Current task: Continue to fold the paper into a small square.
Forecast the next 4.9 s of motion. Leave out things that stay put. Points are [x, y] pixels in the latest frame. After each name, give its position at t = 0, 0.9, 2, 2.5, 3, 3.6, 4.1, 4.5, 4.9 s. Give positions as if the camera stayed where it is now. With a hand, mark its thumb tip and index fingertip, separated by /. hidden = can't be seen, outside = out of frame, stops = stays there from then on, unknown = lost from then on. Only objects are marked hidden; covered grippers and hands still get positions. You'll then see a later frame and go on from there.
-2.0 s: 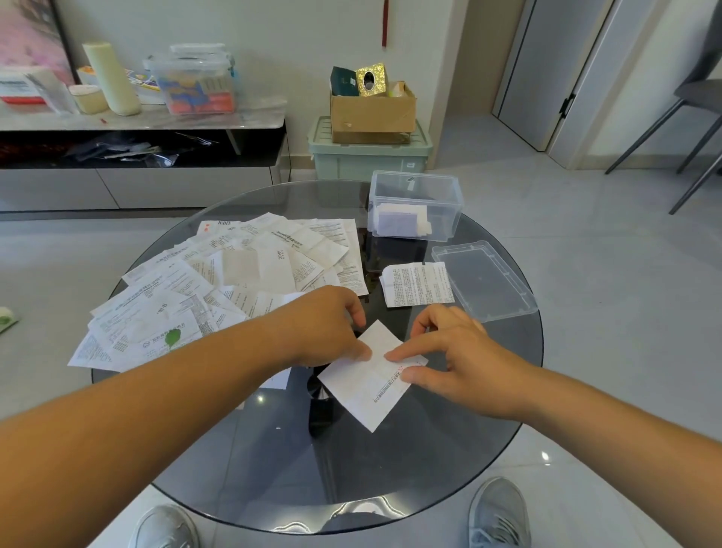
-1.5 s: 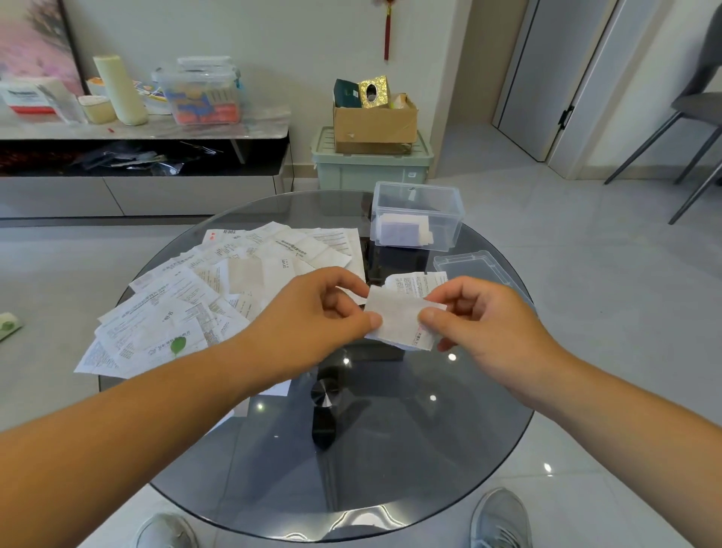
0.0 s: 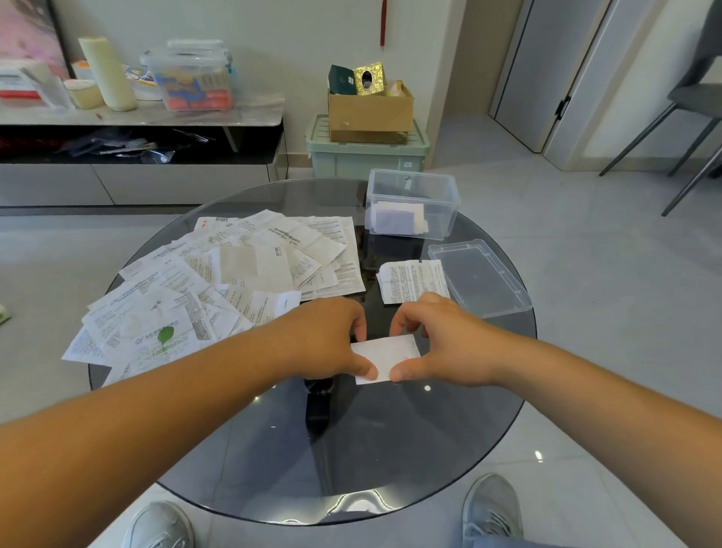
white paper sheet with one line of print: [386, 357] [414, 269] [413, 281] stops
paper slip with green logo: [160, 359] [160, 359] [160, 359] [160, 359] [187, 371] [241, 331] [361, 346] [398, 355] [395, 369]
left hand: [378, 371]/[366, 339] [397, 256]/[393, 258] [365, 249]/[358, 256] [180, 344]/[165, 326] [202, 384]/[195, 312] [240, 296]/[206, 272] [346, 307]/[358, 305] [378, 306]/[384, 313] [354, 350]/[378, 334]
right hand: [388, 377]/[390, 336] [422, 253]/[420, 255] [401, 248]/[403, 248] [246, 337]/[253, 336] [209, 366]/[218, 349] [268, 296]/[268, 291] [387, 315]/[388, 318] [382, 407]/[391, 338] [415, 329]/[402, 351]

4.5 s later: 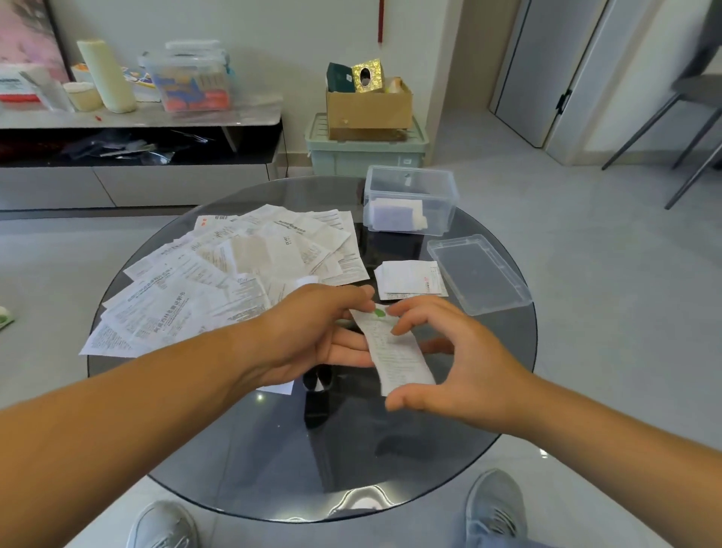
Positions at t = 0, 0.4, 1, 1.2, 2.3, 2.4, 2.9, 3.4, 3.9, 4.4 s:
paper slip with green logo: [395, 350] [392, 365] [386, 349] [383, 343] [375, 335] [377, 336] [380, 334] [387, 300] [406, 255] [410, 272]
left hand: [376, 302]/[383, 310] [352, 346]/[376, 330] [370, 360]/[367, 363] [363, 358]/[353, 370] [370, 348]/[368, 326] [372, 348]/[367, 326] [390, 347]/[375, 308] [377, 289]/[370, 292] [393, 255]/[385, 261] [399, 269]/[380, 276]
right hand: [380, 403]/[389, 334] [412, 324]/[400, 347] [408, 312]/[399, 345] [399, 364]/[387, 347] [391, 345]/[380, 317] [395, 343]/[380, 318] [406, 350]/[384, 341] [409, 302]/[421, 275] [422, 237]/[432, 221] [418, 255]/[416, 243]

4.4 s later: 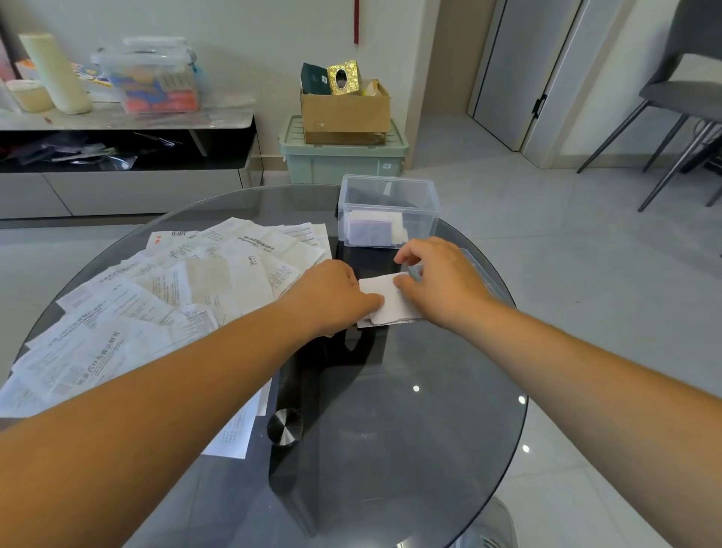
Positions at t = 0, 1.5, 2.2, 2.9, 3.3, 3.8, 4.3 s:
second paper slip with green logo: hidden [254, 382] [362, 411] [351, 389] [348, 375] stops
left hand: [378, 293]/[356, 301] [265, 452]/[257, 360] [372, 467]/[366, 385] [319, 390]/[308, 406] [320, 362]/[309, 343] [354, 393]/[343, 338] [349, 361]/[338, 333]
right hand: [398, 275]/[396, 261] [307, 332]/[295, 331] [381, 364]/[373, 389] [370, 372]/[369, 371] [365, 355]/[384, 365] [349, 376]/[363, 336] [368, 383]/[351, 366]

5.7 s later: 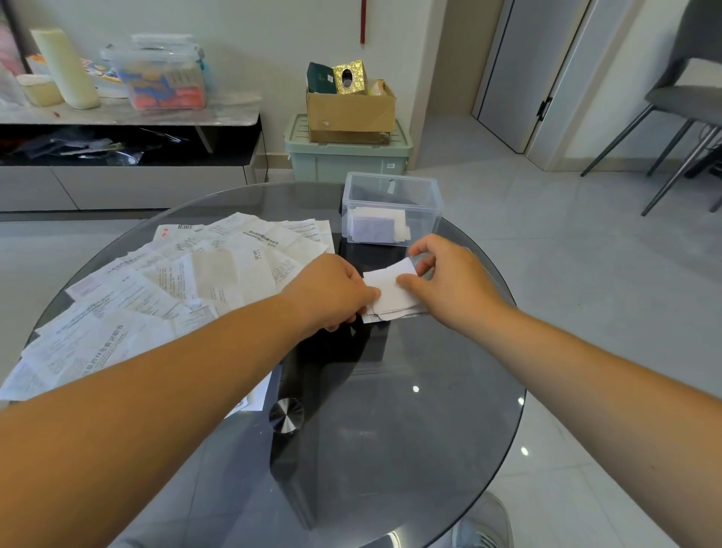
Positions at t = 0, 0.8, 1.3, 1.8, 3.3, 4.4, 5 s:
printed leaflet with blank back: [143, 376] [143, 376] [121, 415] [242, 409] [342, 384] [342, 398] [346, 377]
left hand: [377, 288]/[368, 302] [182, 346]/[167, 351] [168, 412]/[165, 380] [284, 492]/[284, 388] [323, 330]/[318, 341] [350, 389]/[348, 340] [344, 362]/[343, 358]
right hand: [399, 276]/[408, 257] [273, 343]/[274, 347] [201, 378]/[228, 346] [318, 361]/[323, 361] [369, 361]/[378, 327] [375, 390]/[355, 377] [381, 355]/[380, 343]

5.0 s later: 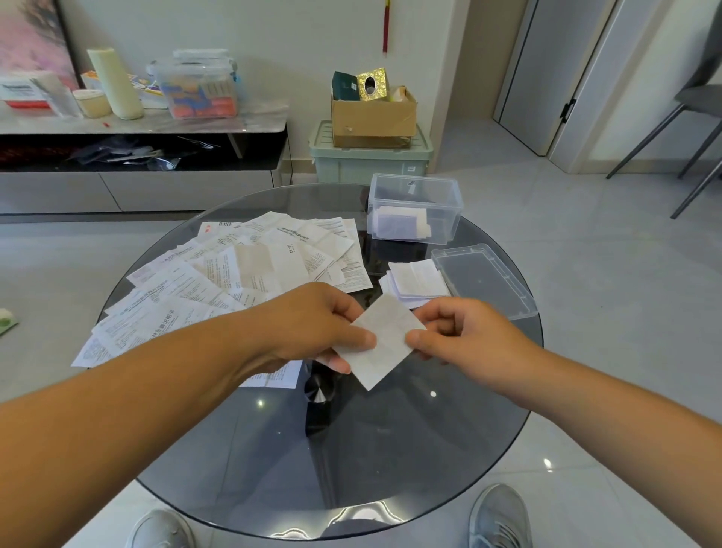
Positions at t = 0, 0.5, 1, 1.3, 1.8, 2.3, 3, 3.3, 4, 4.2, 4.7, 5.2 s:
printed leaflet with blank back: [379, 341] [381, 381] [385, 338] [383, 368] [383, 362] [381, 365] [384, 361] [387, 356] [416, 276] stops
left hand: [372, 341]/[370, 339] [375, 364]/[359, 360] [376, 335]/[363, 347] [366, 362]/[355, 363] [373, 368]/[367, 369] [362, 377]/[369, 364] [385, 380]/[371, 351] [385, 362]/[375, 337] [407, 269]/[394, 262] [397, 257]/[382, 254] [246, 321]/[229, 315] [230, 372]/[215, 357]
right hand: [405, 336]/[404, 326] [393, 360]/[398, 357] [400, 337]/[406, 337] [395, 370]/[402, 365] [374, 375]/[388, 342] [398, 378]/[403, 340] [382, 387]/[392, 348] [392, 352]/[394, 331] [427, 262]/[420, 253] [433, 256]/[425, 252] [317, 310]/[307, 310] [277, 341]/[274, 340]

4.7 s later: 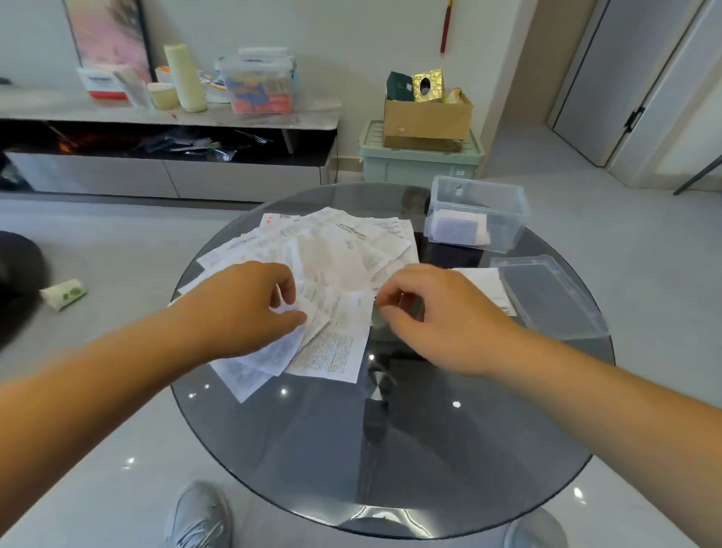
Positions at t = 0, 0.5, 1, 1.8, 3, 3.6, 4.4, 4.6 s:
small leaflet printed on both sides: [265, 348] [265, 348] [292, 319] [438, 382] [450, 351] [440, 352] [440, 359] [460, 334]
left hand: [310, 313]/[294, 305] [292, 360]/[278, 345] [311, 343]/[305, 351] [424, 456]/[427, 379] [431, 357]/[436, 338] [409, 366]/[432, 347] [442, 364]/[425, 352] [448, 345]/[438, 332]
right hand: [383, 308]/[373, 307] [339, 335]/[335, 334] [336, 311]/[341, 318] [452, 397]/[451, 381] [443, 352]/[444, 327] [451, 367]/[442, 345] [453, 351]/[457, 320] [464, 330]/[461, 331]

